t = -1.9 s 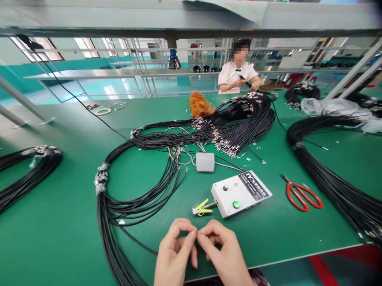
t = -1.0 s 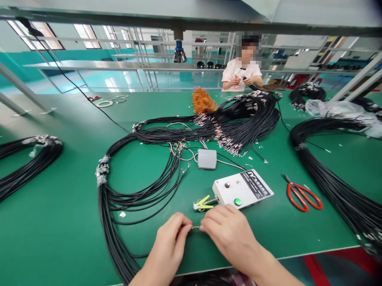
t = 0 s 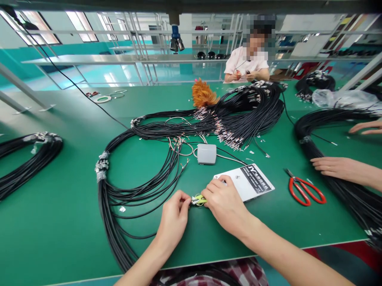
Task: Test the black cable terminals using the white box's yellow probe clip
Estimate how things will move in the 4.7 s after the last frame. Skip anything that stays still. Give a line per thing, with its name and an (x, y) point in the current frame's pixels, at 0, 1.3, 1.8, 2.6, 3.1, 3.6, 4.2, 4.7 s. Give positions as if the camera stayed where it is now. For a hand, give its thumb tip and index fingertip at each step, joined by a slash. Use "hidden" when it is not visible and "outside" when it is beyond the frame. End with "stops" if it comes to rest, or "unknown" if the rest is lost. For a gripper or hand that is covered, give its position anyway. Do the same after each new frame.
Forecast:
black cable with stripped end: (142, 237) (132, 239) (135, 223) (164, 204) stops
black cable with stripped end: hidden hidden hidden (139, 242) (142, 234) (143, 233) stops
left hand: (191, 198)/(191, 205) (188, 219)/(184, 207) (177, 223)/(181, 227) (200, 269)/(204, 273) (202, 234)/(208, 243) (202, 233)/(204, 244) (203, 229)/(203, 241) (205, 231)/(202, 242)
right hand: (206, 196)/(206, 200) (211, 228)/(208, 216) (212, 217)/(210, 219) (219, 227)/(217, 230) (214, 225)/(210, 231) (210, 226)/(208, 231) (207, 230)/(205, 232) (208, 220)/(203, 225)

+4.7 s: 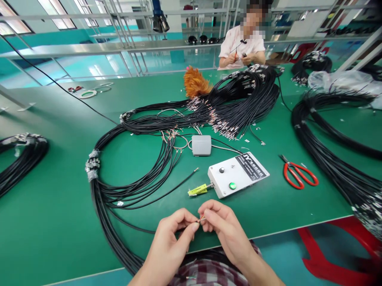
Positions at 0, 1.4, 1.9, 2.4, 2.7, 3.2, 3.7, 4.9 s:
black cable with stripped end: (140, 229) (139, 229) (142, 226) (146, 225) (147, 225) (144, 229) (147, 231) (136, 233)
right hand: (203, 212)/(199, 216) (200, 218)/(198, 219) (202, 222)/(201, 222) (209, 222)/(204, 224) (204, 235)/(205, 234) (207, 246)/(205, 247) (212, 259)/(207, 259) (198, 231)/(198, 237)

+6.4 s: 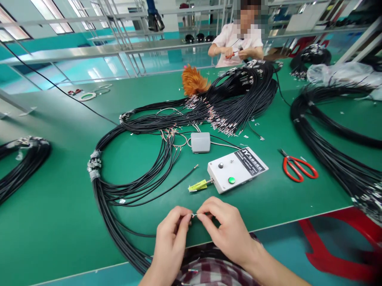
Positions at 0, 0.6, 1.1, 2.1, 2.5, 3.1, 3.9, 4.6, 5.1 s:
black cable with stripped end: (141, 235) (137, 242) (136, 242) (139, 232) (138, 233) (167, 200) hidden hidden hidden
left hand: (189, 215)/(193, 222) (186, 211)/(188, 222) (186, 205)/(185, 215) (188, 189)/(187, 196) (187, 189)/(187, 198) (179, 195)/(180, 196) (184, 268)/(184, 278) (195, 216)/(196, 228) (194, 216)/(195, 227)
right hand: (203, 213)/(200, 218) (202, 209)/(204, 214) (200, 198)/(200, 201) (202, 185)/(203, 187) (239, 186)/(234, 186) (239, 199)/(235, 203) (230, 211)/(223, 212) (201, 212)/(202, 216) (201, 210)/(200, 216)

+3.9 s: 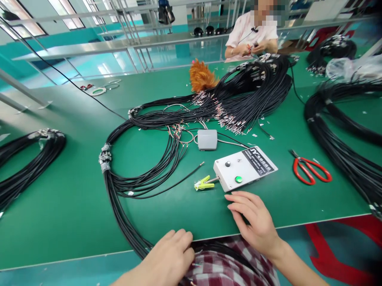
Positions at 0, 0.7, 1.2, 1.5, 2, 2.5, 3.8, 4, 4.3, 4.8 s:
left hand: (188, 260)/(188, 269) (200, 211)/(201, 223) (199, 211)/(200, 222) (199, 215)/(201, 226) (197, 213)/(202, 211) (202, 206)/(202, 211) (191, 187)/(191, 192) stops
right hand: (235, 209)/(228, 209) (207, 208)/(207, 212) (207, 207)/(205, 211) (205, 212)/(208, 219) (201, 209)/(203, 218) (200, 210)/(205, 219) (205, 182)/(209, 184) (205, 182)/(209, 185) (205, 182)/(208, 183) (247, 192)/(242, 191)

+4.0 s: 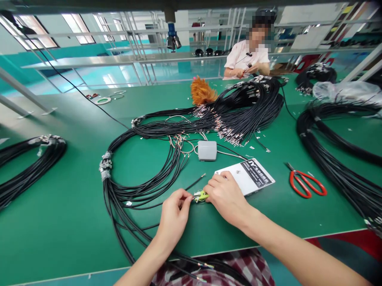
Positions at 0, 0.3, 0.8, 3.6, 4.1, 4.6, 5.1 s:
black cable with stripped end: (155, 206) (155, 206) (155, 206) hidden (170, 178) hidden hidden
black cable with stripped end: (146, 229) (150, 227) (148, 226) hidden (173, 180) hidden hidden
black cable with stripped end: hidden hidden hidden hidden (203, 205) (203, 205) (161, 217)
right hand: (205, 193)/(210, 196) (205, 193)/(209, 194) (247, 204)/(243, 203) unknown

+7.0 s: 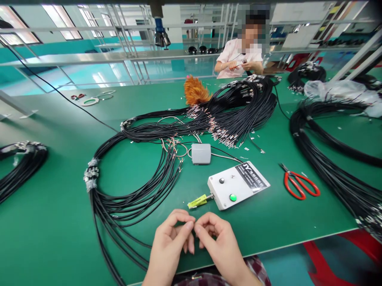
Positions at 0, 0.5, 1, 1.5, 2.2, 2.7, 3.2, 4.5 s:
black cable with stripped end: (138, 241) (138, 252) (133, 259) (131, 255) (136, 250) (138, 249) (168, 226) hidden
left hand: (193, 219)/(194, 224) (188, 221)/(189, 229) (185, 221)/(185, 231) (183, 209)/(181, 216) (187, 204)/(187, 212) (187, 206)/(186, 213) (178, 219)/(177, 210) (187, 251)/(190, 262)
right hand: (192, 223)/(196, 234) (204, 224)/(198, 221) (203, 216)/(201, 220) (202, 199)/(201, 199) (200, 205)/(200, 197) (240, 210)/(235, 212) (237, 230)/(227, 234) (207, 243)/(200, 244)

